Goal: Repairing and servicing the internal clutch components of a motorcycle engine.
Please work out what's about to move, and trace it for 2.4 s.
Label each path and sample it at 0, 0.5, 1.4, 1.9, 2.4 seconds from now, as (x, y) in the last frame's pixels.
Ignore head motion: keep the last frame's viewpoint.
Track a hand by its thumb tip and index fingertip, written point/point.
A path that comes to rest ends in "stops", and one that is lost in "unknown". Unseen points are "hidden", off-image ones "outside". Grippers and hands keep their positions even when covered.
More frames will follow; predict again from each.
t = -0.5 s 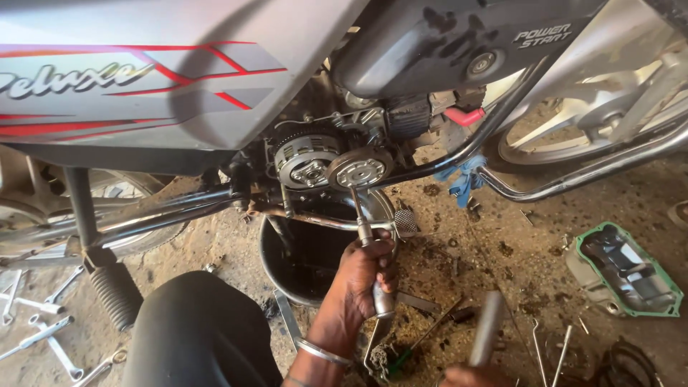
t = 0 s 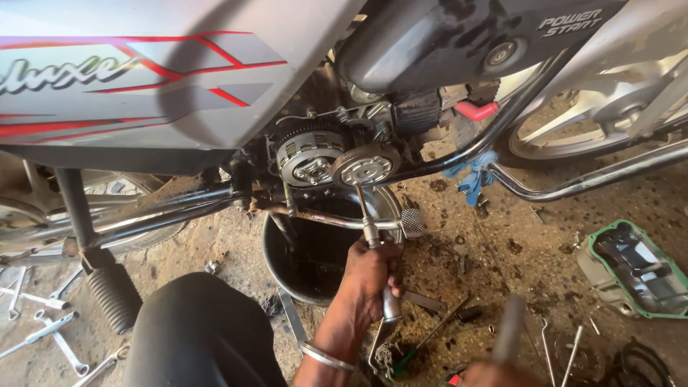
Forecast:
metal impact screwdriver: (376, 254) (377, 245) (374, 268) (369, 260) (365, 260)
thick steel rod: (506, 340) (546, 343) (648, 351) stops
left hand: (399, 246)/(392, 242) (402, 237)/(394, 232) (358, 225)/(378, 222) (351, 217)/(374, 213) (348, 215)/(372, 210)

